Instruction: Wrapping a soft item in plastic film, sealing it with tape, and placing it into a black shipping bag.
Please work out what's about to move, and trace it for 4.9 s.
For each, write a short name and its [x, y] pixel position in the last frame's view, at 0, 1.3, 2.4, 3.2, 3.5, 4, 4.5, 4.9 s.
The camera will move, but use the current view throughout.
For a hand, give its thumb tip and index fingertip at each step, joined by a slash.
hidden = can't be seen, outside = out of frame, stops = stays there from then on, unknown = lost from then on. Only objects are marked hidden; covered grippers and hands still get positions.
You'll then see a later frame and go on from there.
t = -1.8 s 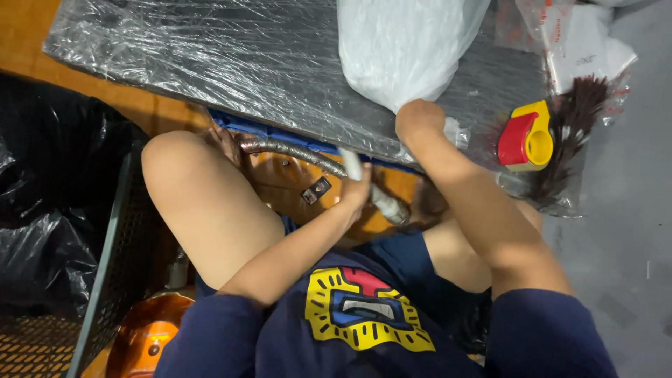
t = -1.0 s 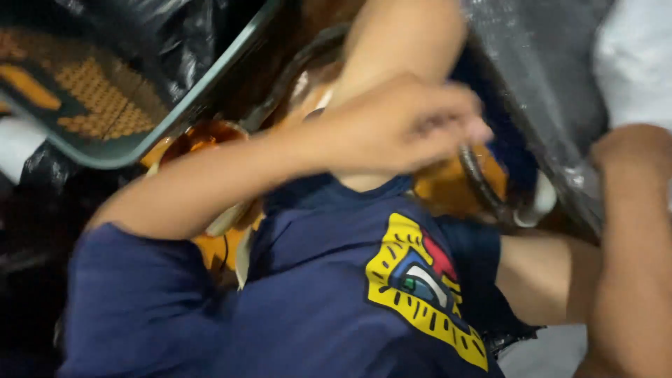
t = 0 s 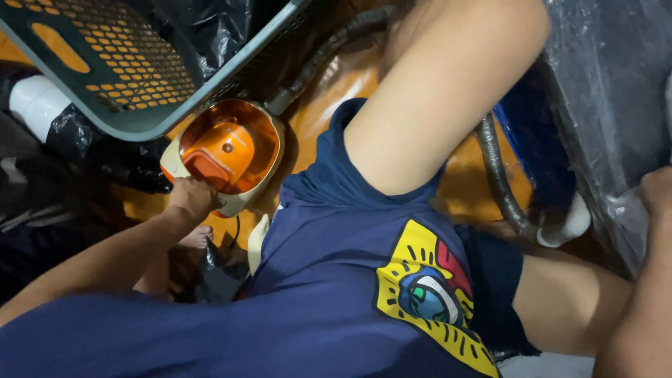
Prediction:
left hand: [218, 202]/[202, 198] outside outside outside outside outside outside/[665, 139] [636, 165]/[613, 153]
right hand: [616, 146]/[640, 148] outside [601, 144]/[589, 153] [654, 137]/[659, 141] outside [588, 157]/[582, 151] [628, 155]/[616, 159] [645, 155]/[625, 159]

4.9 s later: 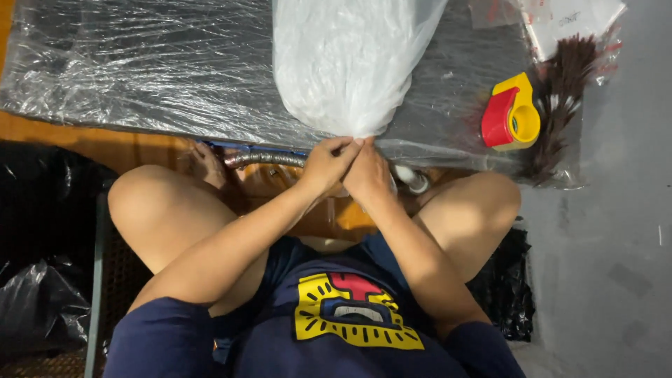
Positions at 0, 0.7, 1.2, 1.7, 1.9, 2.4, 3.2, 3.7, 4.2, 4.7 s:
white pillow in clear plastic bag: [349, 58] [349, 61] [340, 65] [341, 68] [344, 68] [344, 67] [343, 75] stops
red and yellow tape dispenser: [510, 114] [510, 114] [510, 114] [505, 108] [508, 106] [510, 99] [390, 163] stops
left hand: [363, 144]/[355, 143] [361, 150]/[359, 149] [350, 152]/[359, 157] [350, 146]/[365, 156] [354, 146]/[364, 161] [352, 150]/[361, 154] [350, 151]/[361, 151] [348, 148]/[356, 145] [348, 149]/[361, 145] [350, 152]/[360, 160]
right hand: [348, 146]/[354, 148] [361, 172]/[363, 152] [353, 179]/[352, 159] [487, 117]/[521, 112] [486, 119]/[512, 122] [509, 114]/[519, 114] [410, 170]/[406, 163] stops

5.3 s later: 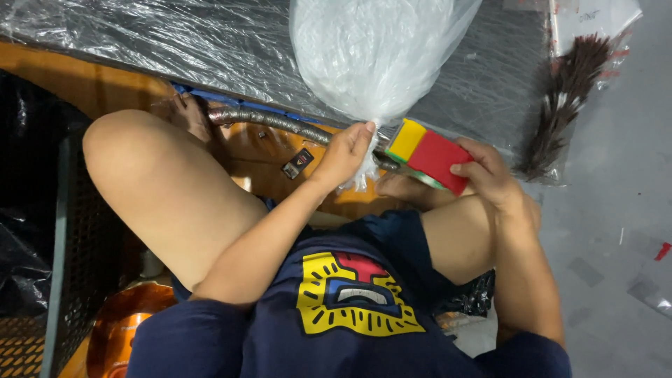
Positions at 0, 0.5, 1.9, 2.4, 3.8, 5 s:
white pillow in clear plastic bag: [373, 53] [372, 65] [371, 71] [370, 74] [380, 59] [369, 51]
red and yellow tape dispenser: [430, 156] [458, 191] [414, 197] [386, 188] [510, 107] [510, 107]
left hand: [371, 128]/[374, 145] [366, 128]/[370, 143] [368, 128]/[370, 151] [374, 134]/[369, 152] [371, 130]/[372, 154] [359, 124]/[336, 136]
right hand: [451, 172]/[449, 170] [480, 201]/[477, 193] [433, 206]/[439, 210] [391, 193]/[401, 202] [384, 151]/[376, 138] [337, 130]/[315, 120]

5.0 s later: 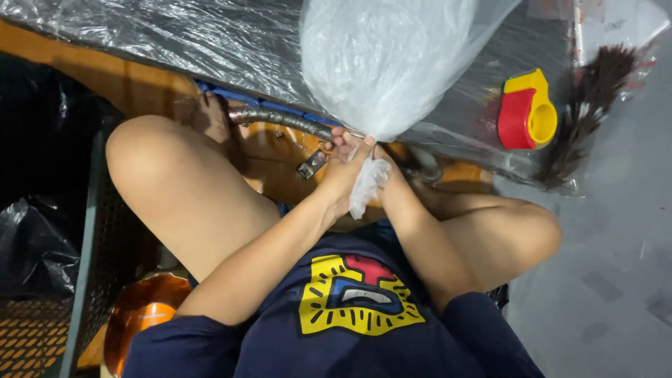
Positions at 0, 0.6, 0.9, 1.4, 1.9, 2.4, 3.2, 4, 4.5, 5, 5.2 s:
white pillow in clear plastic bag: [388, 61] [394, 60] [398, 55] [399, 74] [402, 87] [401, 86] [400, 84] [398, 76] [411, 60] [445, 27] [458, 14]
left hand: [377, 134]/[353, 144] [374, 145]/[372, 156] [377, 155]/[370, 148] [394, 164]/[392, 165] [406, 165]/[397, 172] [406, 166]/[396, 175] [405, 165]/[406, 170] [399, 162]/[404, 176] [407, 162]/[397, 163] [420, 139]/[420, 114] [427, 124]/[460, 95]
right hand: [355, 138]/[334, 128] [385, 158]/[384, 166] [369, 158]/[365, 131] [417, 172]/[416, 166] [431, 186]/[420, 177] [411, 182]/[413, 174] [412, 176]/[412, 165] [389, 158]/[384, 161] [421, 167]/[428, 158] [431, 139]/[434, 121] [446, 119]/[450, 111]

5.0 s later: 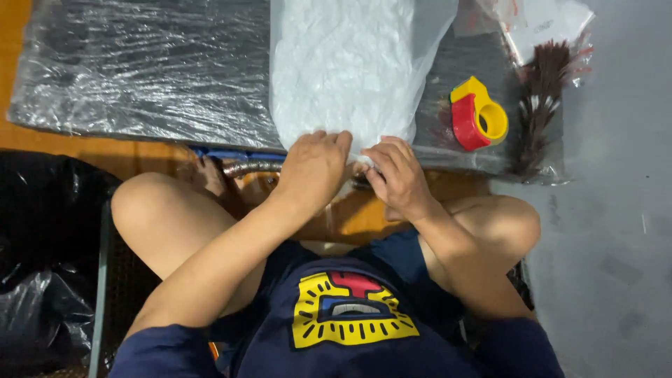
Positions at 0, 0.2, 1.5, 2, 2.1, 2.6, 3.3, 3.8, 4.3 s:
white pillow in clear plastic bag: [346, 71] [348, 61] [336, 5] outside outside outside [345, 30] stops
left hand: [356, 166]/[350, 144] [353, 153]/[370, 123] [353, 71]/[341, 24] [314, 71]/outside [312, 71]/[330, 6] [328, 66]/[327, 22] [332, 110]/[341, 50] [341, 47]/[331, 38] [355, 81]/outside
right hand: [366, 163]/[363, 147] [372, 144]/[373, 136] [356, 79]/[358, 35] [369, 24]/[381, 12] [369, 31]/outside [370, 83]/outside [372, 125]/[375, 59] [384, 81]/[373, 41] [392, 48]/[375, 35]

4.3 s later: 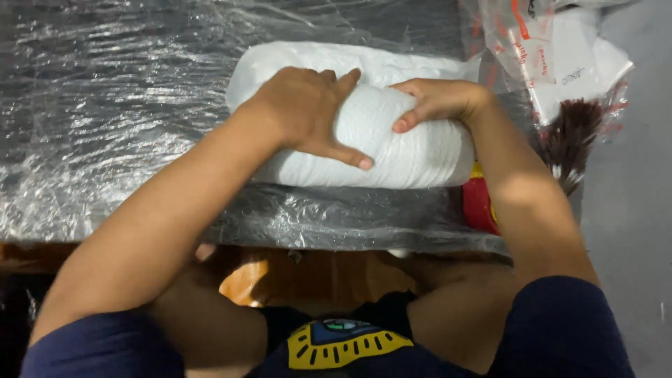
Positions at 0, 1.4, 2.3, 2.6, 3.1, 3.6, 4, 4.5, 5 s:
white pillow in clear plastic bag: [355, 118] [361, 108] [365, 144] [375, 169] [378, 160] [387, 121] [390, 142] [378, 133] [385, 133]
left hand: [365, 173]/[352, 73] [374, 90]/[346, 73] [369, 180]/[341, 89] [371, 228]/[355, 144] [357, 218]/[364, 121] [363, 166]/[388, 94] [367, 165]/[388, 133] [358, 152]/[400, 133] [356, 155]/[404, 138]
right hand: [402, 133]/[383, 108] [366, 50]/[366, 63] [367, 113]/[382, 106] [372, 239]/[390, 148] [372, 218]/[389, 155] [382, 174]/[405, 126] [384, 196]/[410, 125] [390, 183]/[406, 134] [385, 177]/[417, 131]

